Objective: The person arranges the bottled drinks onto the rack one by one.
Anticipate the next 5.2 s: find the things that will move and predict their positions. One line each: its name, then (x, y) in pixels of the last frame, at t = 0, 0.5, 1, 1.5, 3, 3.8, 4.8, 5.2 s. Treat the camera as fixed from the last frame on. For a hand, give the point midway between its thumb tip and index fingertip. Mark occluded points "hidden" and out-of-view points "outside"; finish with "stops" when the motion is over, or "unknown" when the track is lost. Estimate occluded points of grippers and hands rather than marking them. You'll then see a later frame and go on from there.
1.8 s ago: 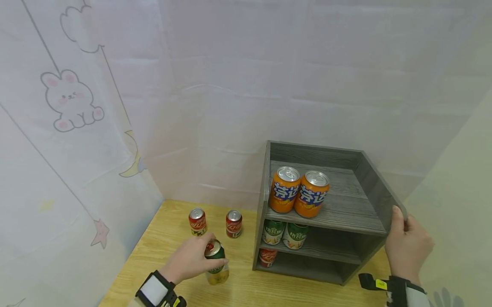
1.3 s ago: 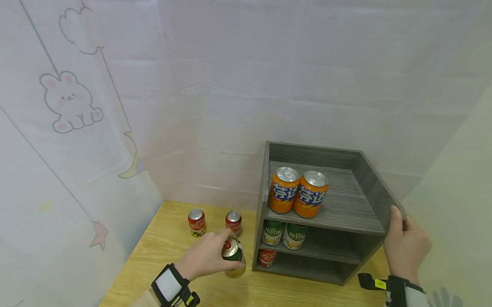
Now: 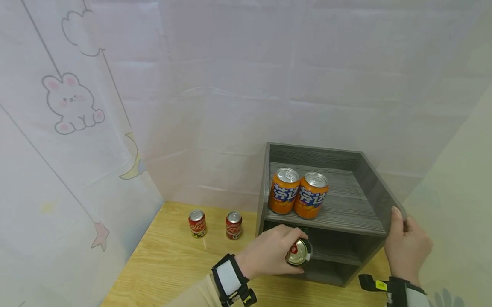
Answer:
green and yellow drink can: (299, 252) (321, 255) (330, 255) (335, 257) (331, 250) (331, 246) hidden hidden
left hand: (310, 258) (332, 258) (340, 256) (342, 256) (338, 251) (338, 254) (336, 241) (336, 240)

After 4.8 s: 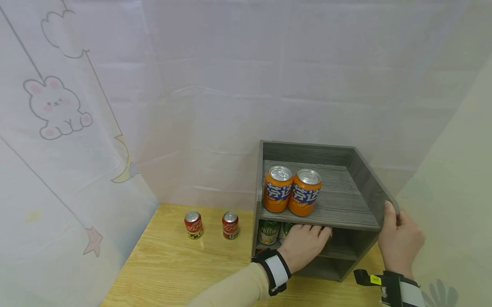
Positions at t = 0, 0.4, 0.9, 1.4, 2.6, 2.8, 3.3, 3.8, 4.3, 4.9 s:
left hand: (332, 237) (332, 237) (328, 229) (325, 230) (303, 202) (277, 178) (245, 158) (240, 179) (239, 206) (241, 217)

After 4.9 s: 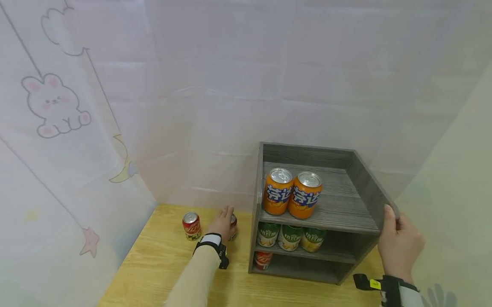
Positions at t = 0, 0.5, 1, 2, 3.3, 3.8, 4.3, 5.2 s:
small red cola can: (232, 227) (229, 228) (233, 232) (229, 239) (237, 251) (245, 261) (256, 267) (280, 277)
left hand: (240, 219) (236, 223) (240, 233) (237, 238) (244, 252) (255, 264) (268, 272) (291, 280)

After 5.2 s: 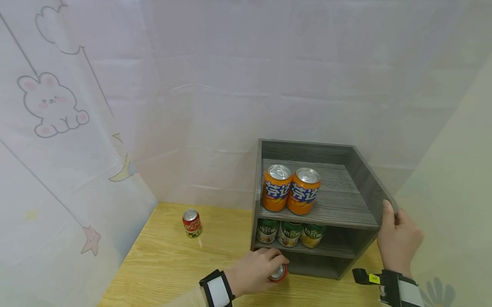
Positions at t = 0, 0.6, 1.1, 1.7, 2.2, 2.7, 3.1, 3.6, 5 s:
small red cola can: (279, 273) (287, 275) hidden hidden hidden hidden hidden hidden (281, 257)
left hand: (290, 276) (297, 277) (294, 272) (297, 266) (294, 266) (294, 264) (291, 263) (290, 260) (281, 278)

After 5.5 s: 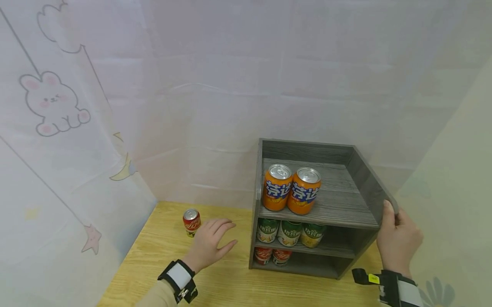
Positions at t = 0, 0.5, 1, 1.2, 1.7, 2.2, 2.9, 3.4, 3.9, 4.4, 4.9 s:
small red cola can: (191, 222) (191, 222) (191, 222) (191, 222) (197, 222) (197, 224) (202, 226) (211, 229) (221, 240) (230, 253) (247, 274)
left hand: (241, 234) (216, 214) (203, 208) (199, 210) (203, 222) (203, 224) (208, 226) (217, 230) (227, 242) (237, 257) (255, 280)

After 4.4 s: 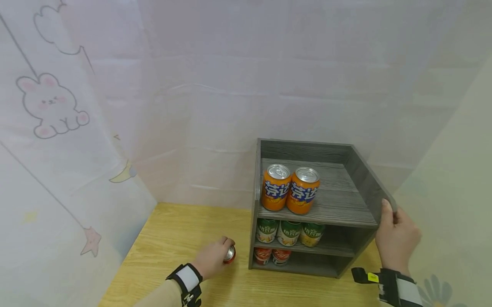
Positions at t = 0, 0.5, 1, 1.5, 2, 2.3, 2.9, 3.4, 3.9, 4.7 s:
small red cola can: (230, 253) (247, 274) (269, 282) (293, 277) (306, 273) hidden hidden hidden (309, 267) (301, 262)
left hand: (236, 258) (255, 280) (280, 287) (304, 281) (314, 272) (314, 270) (315, 269) stops

